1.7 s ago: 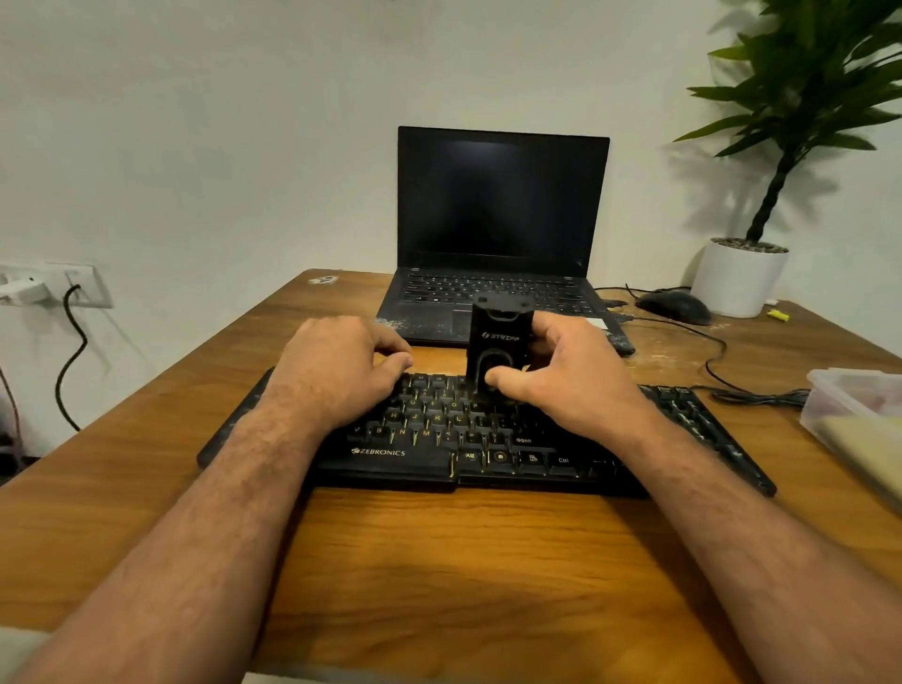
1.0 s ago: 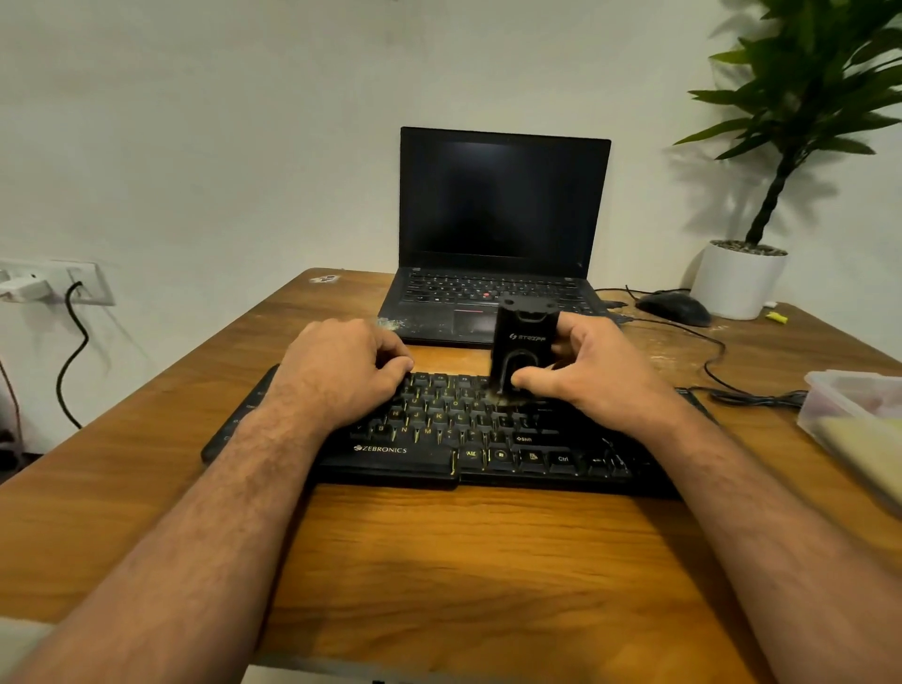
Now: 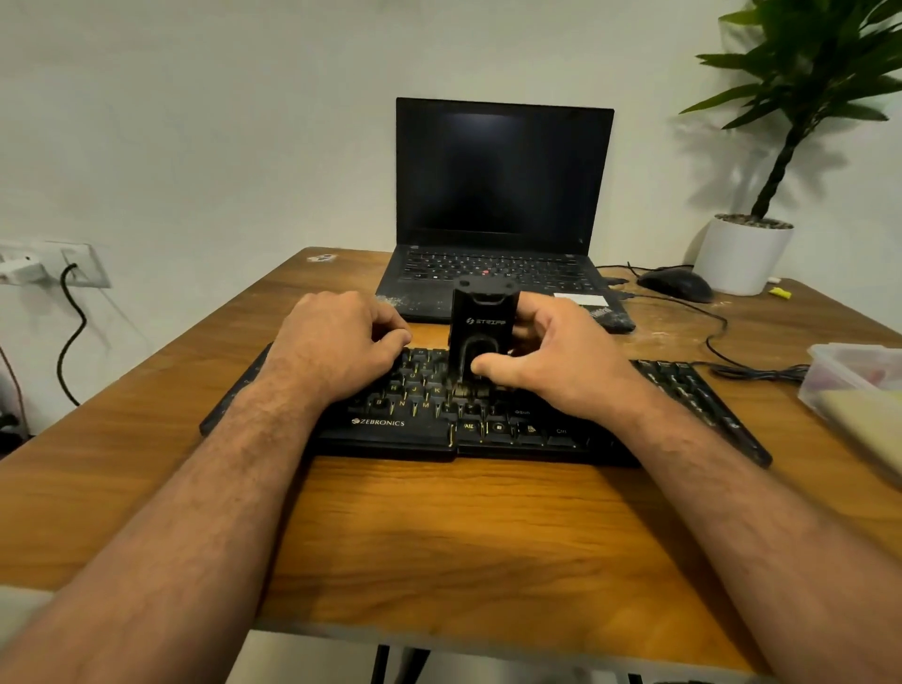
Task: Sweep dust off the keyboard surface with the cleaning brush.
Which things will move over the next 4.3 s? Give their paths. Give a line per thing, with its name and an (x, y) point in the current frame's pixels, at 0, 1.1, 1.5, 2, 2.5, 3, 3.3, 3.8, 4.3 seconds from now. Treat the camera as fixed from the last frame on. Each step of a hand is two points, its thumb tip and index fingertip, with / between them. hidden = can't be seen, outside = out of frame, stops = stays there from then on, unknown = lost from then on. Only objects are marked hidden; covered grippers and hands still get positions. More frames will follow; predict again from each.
black cleaning brush: (481, 334) (453, 371) (498, 346) (501, 365) (513, 332) (511, 319) (520, 312) (446, 350) (507, 316)
left hand: (412, 320)/(412, 324) (403, 327)/(407, 340) (415, 325)/(416, 325) (417, 328)/(420, 325) (413, 326)/(427, 318) (418, 318)/(433, 302) (420, 334)/(426, 334) (406, 339)/(426, 340) (419, 341)/(426, 339)
right hand: (469, 363)/(463, 304) (460, 402)/(441, 359) (494, 378)/(478, 325) (502, 401)/(483, 357) (500, 367)/(497, 313) (499, 344)/(500, 301) (503, 339)/(509, 295) (453, 378)/(426, 337) (495, 349)/(490, 302)

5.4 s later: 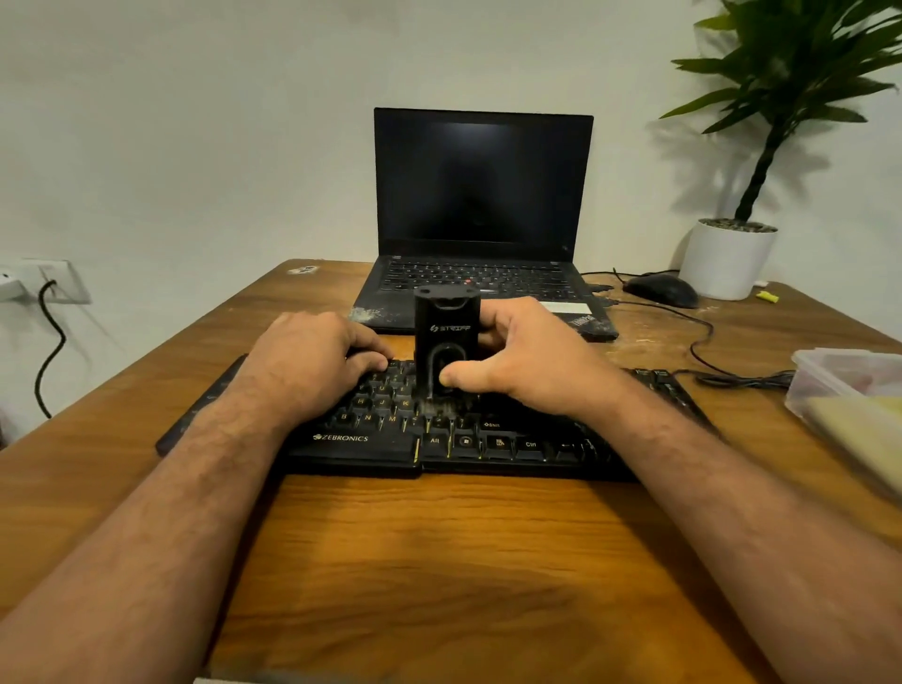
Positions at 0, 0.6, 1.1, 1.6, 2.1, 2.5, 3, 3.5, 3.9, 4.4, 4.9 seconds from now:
black cleaning brush: (447, 346) (437, 352) (439, 366) (429, 378) (439, 345) (468, 319) (467, 328) (497, 335) (568, 310) (555, 325) (583, 321)
left hand: (390, 352)/(397, 347) (388, 353)/(395, 349) (388, 354)/(396, 354) (378, 351)/(385, 368) (388, 353)/(395, 348) (389, 351)/(396, 346) (388, 353)/(393, 348) (389, 353)/(396, 348) (495, 357)/(495, 353) (502, 367)/(506, 362) (502, 367)/(508, 362)
right hand: (440, 377)/(428, 326) (432, 385)/(417, 328) (437, 393)/(417, 343) (434, 410)/(405, 362) (429, 378)/(418, 322) (450, 343)/(448, 295) (454, 357)/(452, 320) (495, 366)/(487, 323) (554, 334)/(562, 277) (548, 350)/(548, 291) (577, 345)/(577, 293)

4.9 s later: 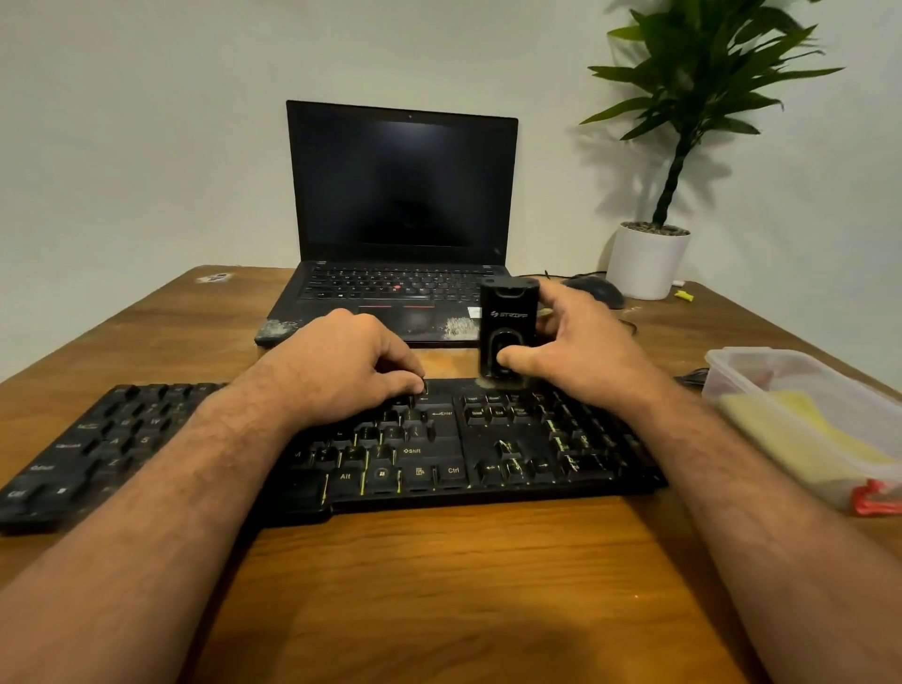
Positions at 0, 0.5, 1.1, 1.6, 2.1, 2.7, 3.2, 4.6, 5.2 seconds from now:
black cleaning brush: (507, 330) (508, 318) (501, 338) (492, 337) (495, 341) (509, 358) (509, 328) (521, 373) (554, 376)
left hand: (425, 382)/(433, 376) (420, 369)/(428, 364) (417, 368)/(427, 363) stops
right hand: (502, 355)/(500, 301) (496, 346)/(500, 296) (490, 368)/(484, 317) (478, 365)/(477, 317) (485, 375)/(477, 320) (494, 390)/(487, 334) (497, 354)/(500, 292) (525, 415)/(499, 341) (557, 418)/(533, 353)

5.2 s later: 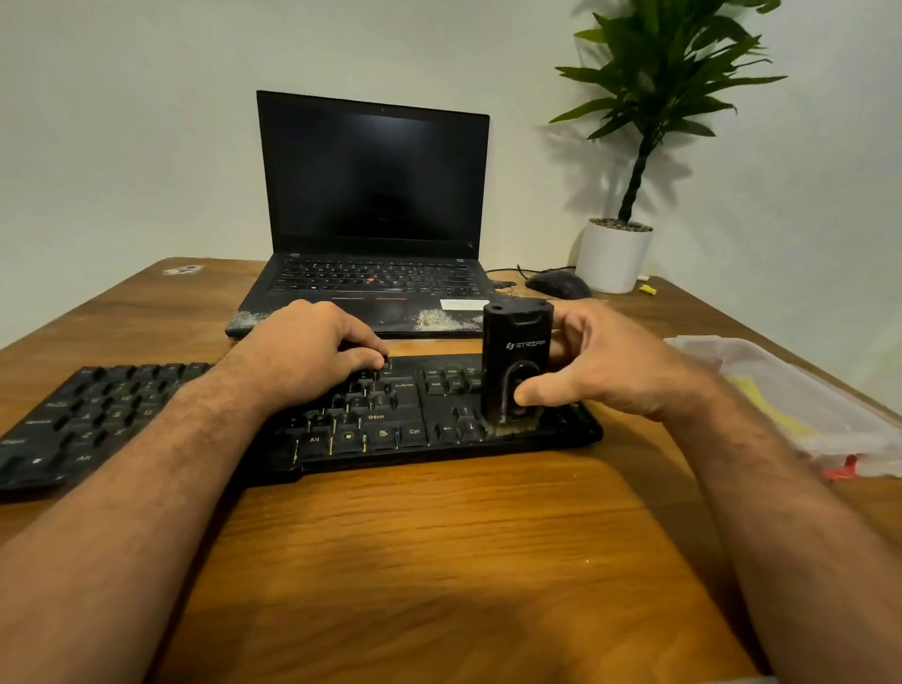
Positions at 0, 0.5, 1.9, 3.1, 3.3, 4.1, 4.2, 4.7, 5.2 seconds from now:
black cleaning brush: (514, 361) (476, 361) (511, 366) (492, 324) (516, 315) (501, 317) (521, 307) (552, 309) (529, 316)
right hand: (518, 400)/(495, 339) (478, 401)/(461, 333) (515, 401)/(494, 353) (479, 348)/(484, 294) (502, 334)/(517, 285) (490, 338)/(498, 290) (507, 326)/(519, 280) (542, 332)/(556, 283) (517, 342)/(525, 297)

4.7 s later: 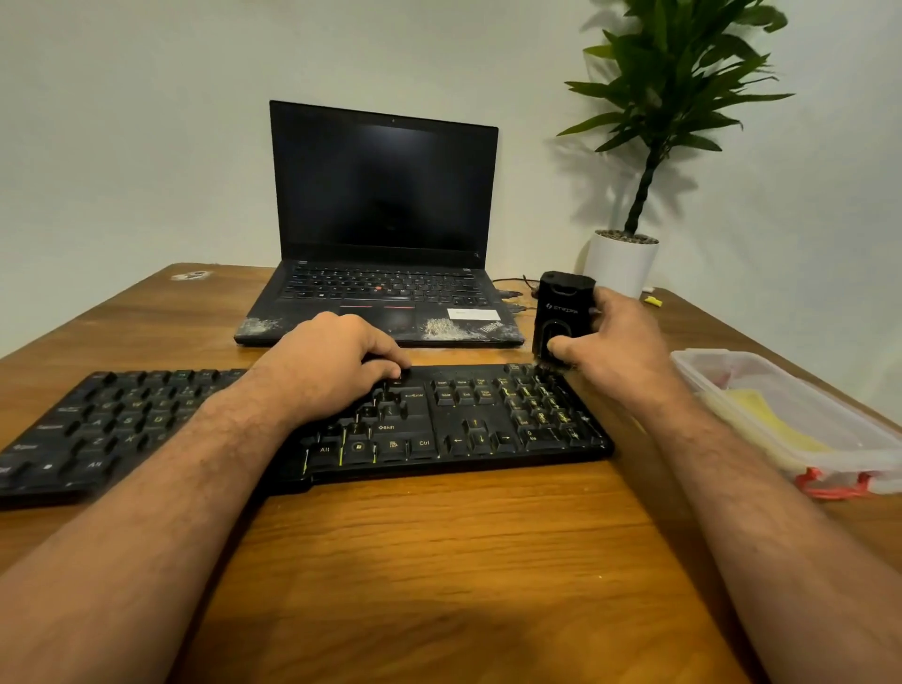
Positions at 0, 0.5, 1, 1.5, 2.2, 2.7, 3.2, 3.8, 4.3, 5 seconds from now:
black cleaning brush: (562, 320) (539, 326) (548, 332) (551, 331) (533, 337) (536, 334) (530, 340) (566, 334) (545, 349) (541, 348)
right hand: (552, 343)/(566, 294) (528, 352)/(535, 308) (546, 357)/(554, 283) (547, 357)/(554, 287) (521, 358)/(530, 302) (522, 357)/(531, 298) (530, 363)/(528, 294) (560, 362)/(562, 292) (541, 377)/(537, 320) (531, 382)/(526, 337)

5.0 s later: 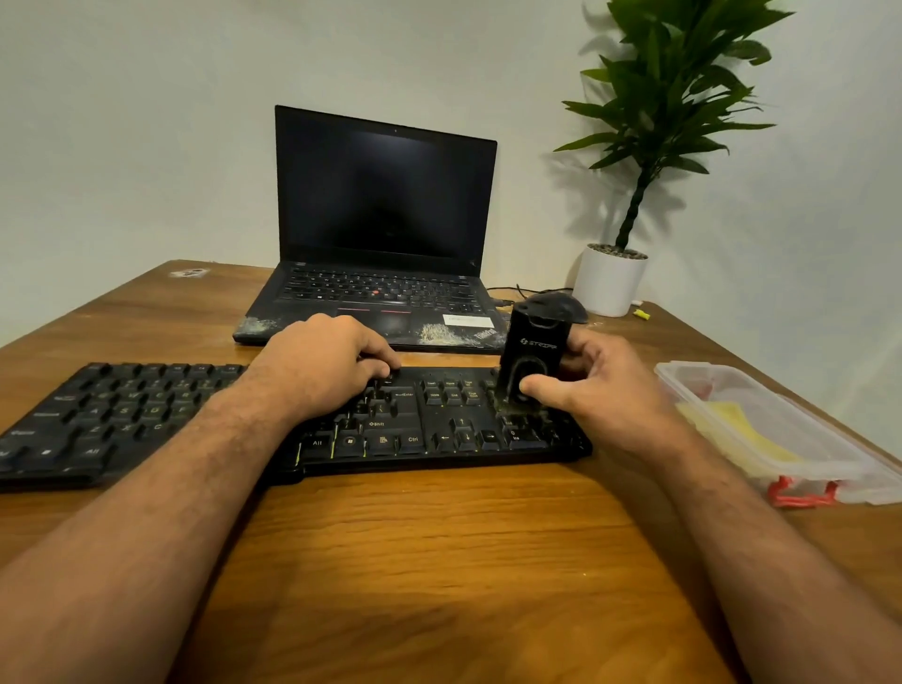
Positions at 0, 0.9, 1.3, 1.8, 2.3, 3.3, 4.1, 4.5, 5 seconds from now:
black cleaning brush: (533, 355) (549, 368) (551, 367) (568, 373) (558, 375) (576, 369) (555, 364) (539, 370) (568, 355)
right hand: (522, 387)/(519, 344) (540, 402)/(534, 357) (539, 397)/(537, 355) (555, 397)/(555, 357) (553, 413)/(549, 371) (566, 400)/(564, 363) (541, 390)/(547, 349) (528, 403)/(525, 356) (551, 384)/(557, 337)

